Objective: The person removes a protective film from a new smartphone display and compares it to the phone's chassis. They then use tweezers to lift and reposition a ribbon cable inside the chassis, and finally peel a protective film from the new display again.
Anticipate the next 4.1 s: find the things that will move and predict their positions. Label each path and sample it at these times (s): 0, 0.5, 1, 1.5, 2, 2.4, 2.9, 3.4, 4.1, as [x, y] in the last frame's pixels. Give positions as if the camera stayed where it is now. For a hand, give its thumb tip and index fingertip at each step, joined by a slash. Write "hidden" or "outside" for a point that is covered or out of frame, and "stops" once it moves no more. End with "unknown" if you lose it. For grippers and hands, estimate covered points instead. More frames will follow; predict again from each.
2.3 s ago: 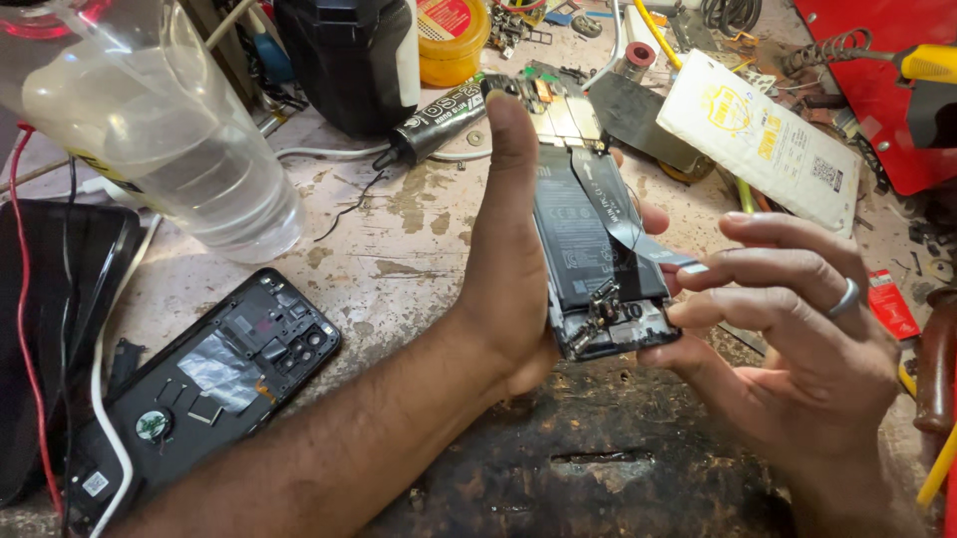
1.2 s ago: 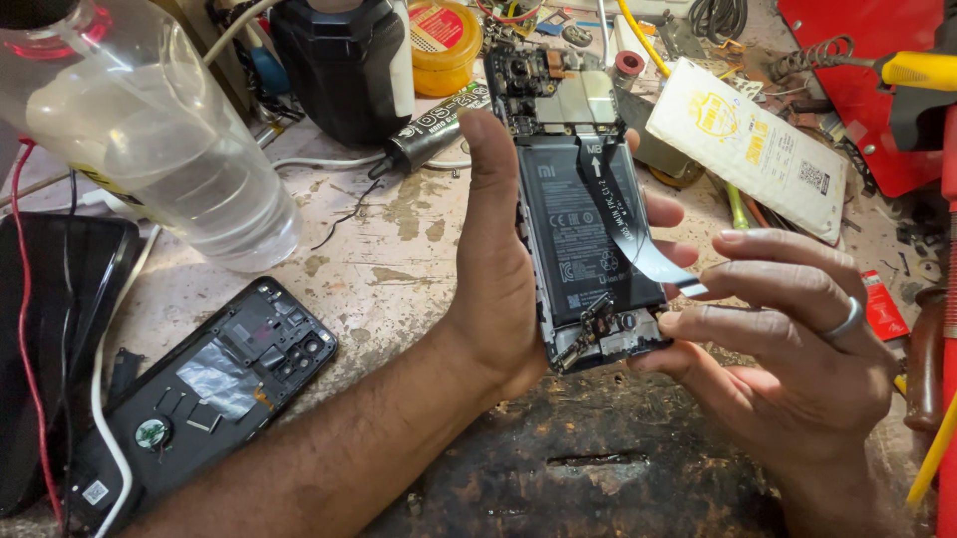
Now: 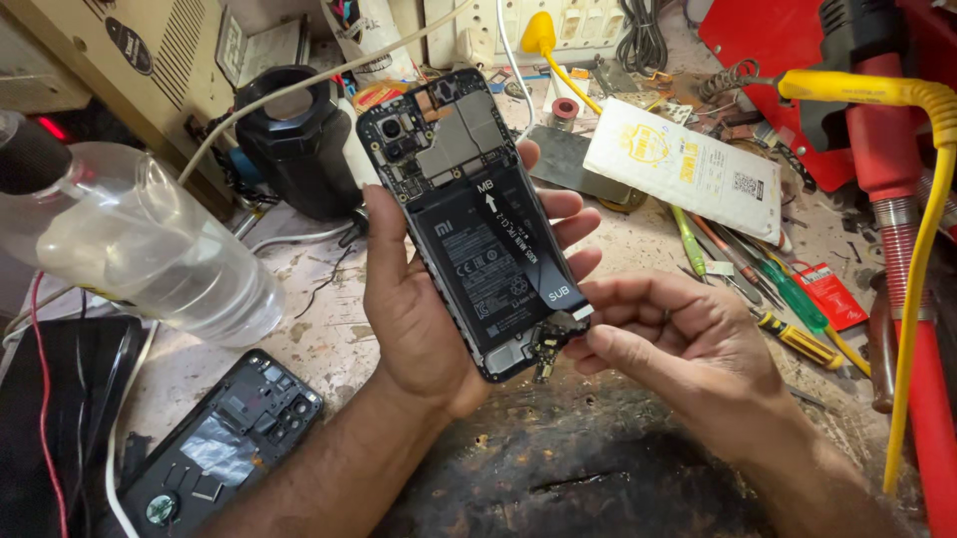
open phone chassis with battery: [473, 227] [486, 238] [466, 237] [475, 245] [472, 240] [484, 248] [488, 252] [490, 245] [481, 240]
metal tweezers: [733, 257] [733, 257] [733, 257] [748, 269] [675, 242] [731, 324] [754, 434] [751, 354] [778, 371]
left hand: [357, 194]/[527, 155] [377, 202]/[533, 177] [378, 198]/[515, 181] [386, 199]/[519, 188] [376, 200]/[514, 185] [380, 201]/[528, 181] [388, 200]/[536, 186] [389, 202]/[544, 181] [371, 212]/[534, 176]
right hand: [604, 335]/[582, 299] [624, 327]/[594, 300] [738, 369]/[737, 345] [769, 268]/[772, 239] [716, 291]/[713, 241] [682, 341]/[702, 292] [640, 384]/[693, 361] [649, 352]/[680, 318] [654, 344]/[705, 320]

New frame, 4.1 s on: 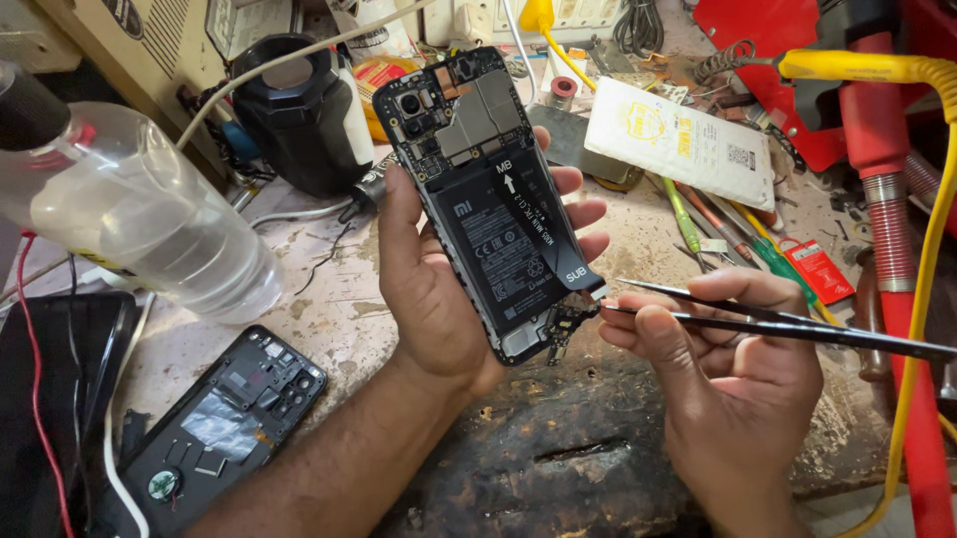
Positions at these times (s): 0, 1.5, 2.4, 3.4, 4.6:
open phone chassis with battery: [486, 206] [486, 207] [504, 215] [493, 228] [513, 250]
metal tweezers: [778, 323] [742, 293] [680, 288] [785, 361] [814, 386]
left hand: [377, 175]/[539, 143] [378, 174]/[543, 141] [400, 162]/[546, 135] [395, 158]/[519, 140] [421, 166]/[547, 177]
right hand: [655, 310]/[704, 286] [673, 302]/[682, 274] [608, 340]/[603, 314] [754, 357]/[737, 318] [763, 362]/[772, 349]

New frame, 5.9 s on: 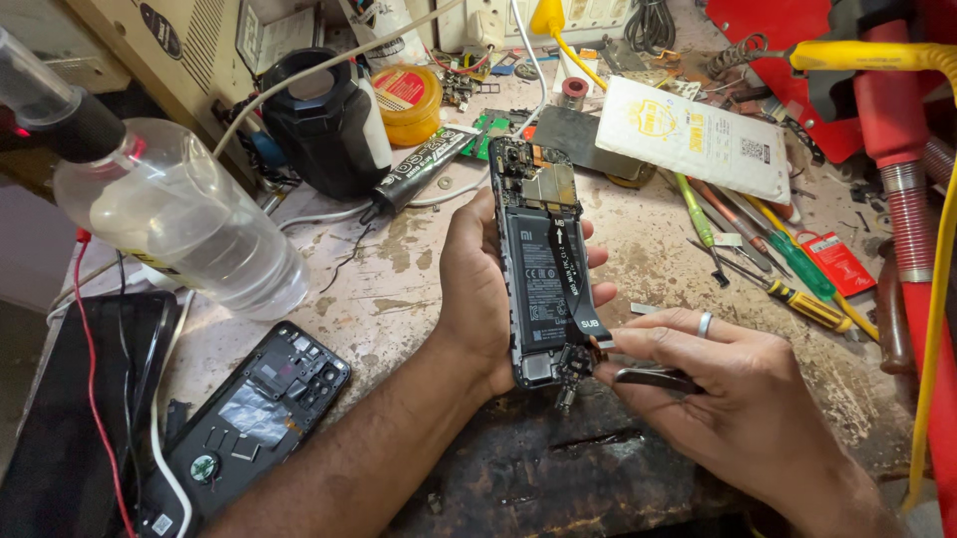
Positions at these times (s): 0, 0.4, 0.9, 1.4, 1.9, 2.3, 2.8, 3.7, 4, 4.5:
open phone chassis with battery: [544, 263] [544, 264] [553, 260] [568, 264] [570, 255] [593, 256] [620, 236] [571, 256] stops
green-backed phone display: hidden hidden hidden hidden hidden [582, 258] [569, 262] [536, 280] stops
metal tweezers: [658, 378] [653, 392] [668, 328] [680, 312] [702, 310] [690, 299] [713, 287] [741, 303] [718, 322] [730, 308]
left hand: [488, 191]/[568, 199] [486, 192]/[571, 203] [490, 191]/[580, 197] [507, 191]/[578, 200] [521, 183]/[568, 202] [570, 204]/[573, 175] [552, 198]/[571, 174] [520, 179]/[581, 191] [518, 180]/[586, 187] [511, 180]/[584, 192]
right hand: [618, 389]/[611, 352] [617, 375]/[615, 350] [623, 339]/[613, 331] [626, 333]/[613, 323] [637, 364]/[618, 324] [624, 378]/[637, 302] [662, 352]/[640, 285] [646, 388]/[635, 302] [632, 402]/[627, 306] [652, 378]/[646, 305]

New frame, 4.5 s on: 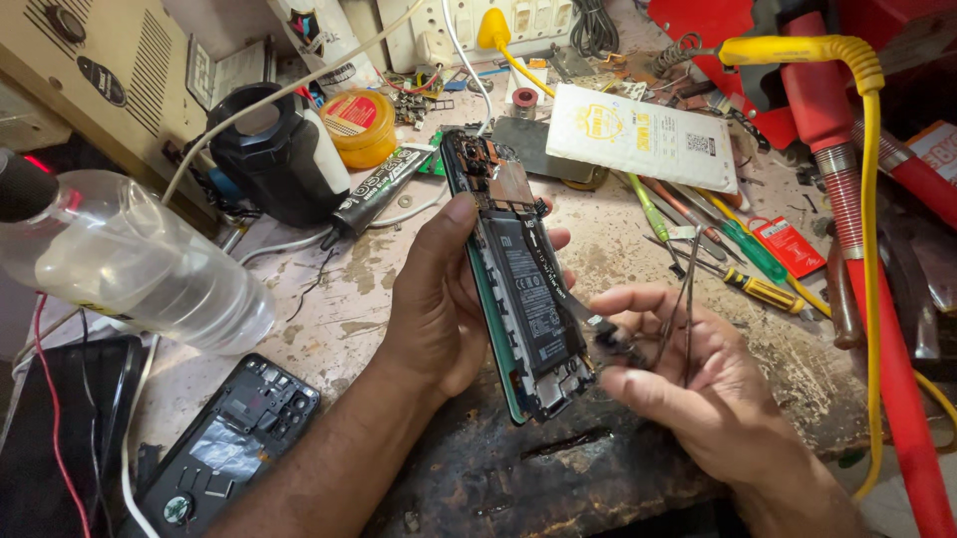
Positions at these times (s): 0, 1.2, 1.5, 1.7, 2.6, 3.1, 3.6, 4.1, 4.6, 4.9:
open phone chassis with battery: [519, 275] [519, 270] [531, 276] [532, 275] [671, 171] [637, 191] stops
green-backed phone display: [484, 299] [483, 295] [498, 298] [499, 296] [487, 270] [477, 260] [459, 254] [472, 257] [488, 263] [483, 264]
metal tweezers: [683, 306] [677, 300] [671, 297] [664, 294] hidden hidden [551, 311] stops
left hand: [453, 201]/[532, 205] [449, 195]/[532, 201] [467, 202]/[536, 209] [474, 204]/[527, 208] [431, 197]/[505, 178] [452, 221]/[511, 173] [367, 199]/[500, 177] [399, 219]/[530, 208] [444, 236]/[541, 220] [430, 219]/[537, 218]
right hand: [616, 381]/[604, 309] [616, 379]/[601, 305] [612, 365]/[598, 309] [645, 371]/[602, 310] [651, 245]/[745, 201] [660, 283]/[706, 215] [605, 324]/[599, 291] [574, 343]/[574, 310] [560, 357]/[566, 338] [565, 354]/[570, 343]

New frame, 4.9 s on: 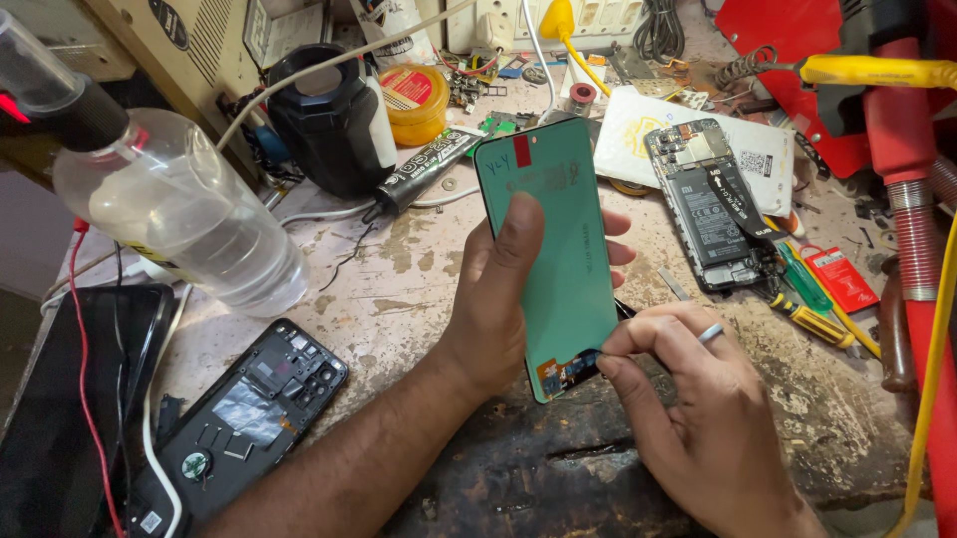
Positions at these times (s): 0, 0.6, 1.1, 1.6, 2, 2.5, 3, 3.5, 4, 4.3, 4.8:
green-backed phone display: [550, 257] [553, 259] [572, 240] [570, 234] [564, 242] [566, 238] [572, 238] [561, 230] [572, 241] stops
left hand: [511, 203]/[606, 216] [519, 209]/[606, 222] [473, 202]/[617, 205] [479, 200]/[618, 202] [479, 200]/[620, 202] [473, 200]/[616, 204] [480, 201]/[616, 217] [473, 200]/[605, 208] [487, 203]/[616, 214] stops
right hand: [614, 360]/[620, 349] [606, 365]/[610, 351] [608, 345]/[616, 329] [596, 350]/[602, 322] [598, 345]/[600, 332] [580, 355]/[574, 319] [571, 356]/[565, 318] [583, 350]/[584, 310] [591, 350]/[597, 334] [592, 348]/[596, 333] [560, 373]/[550, 328]

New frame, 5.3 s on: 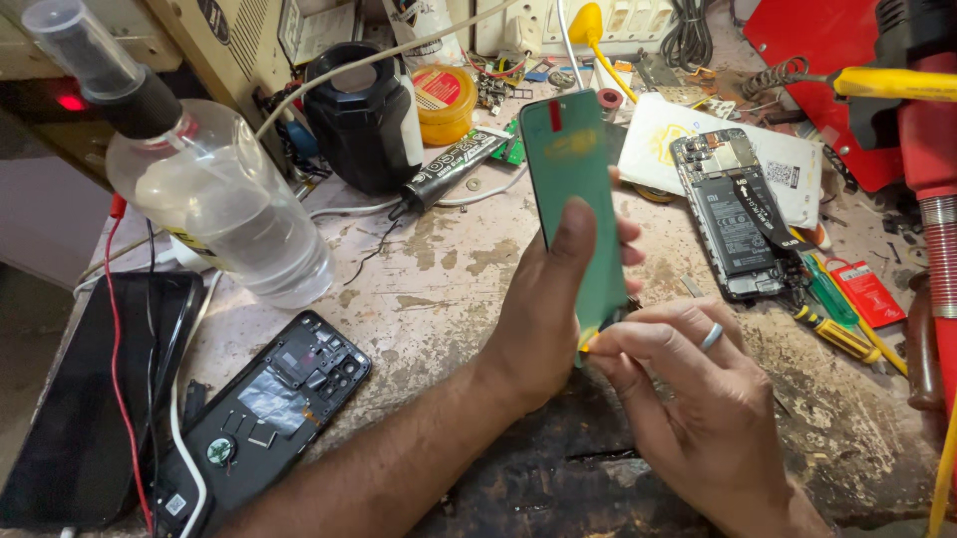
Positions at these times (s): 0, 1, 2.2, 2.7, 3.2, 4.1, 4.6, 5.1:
green-backed phone display: [577, 217] [653, 329] [612, 334] [610, 342] [610, 348] [641, 378] stops
left hand: [564, 205]/[615, 185] [691, 388]/[651, 221] [669, 382]/[634, 233] [668, 387]/[634, 239] [663, 389]/[631, 241] [678, 404]/[654, 262] stops
right hand: [604, 355]/[608, 338] [661, 326]/[669, 287] [643, 325]/[645, 266] [646, 319]/[669, 275] [646, 316]/[660, 273] [652, 299]/[687, 253] stops

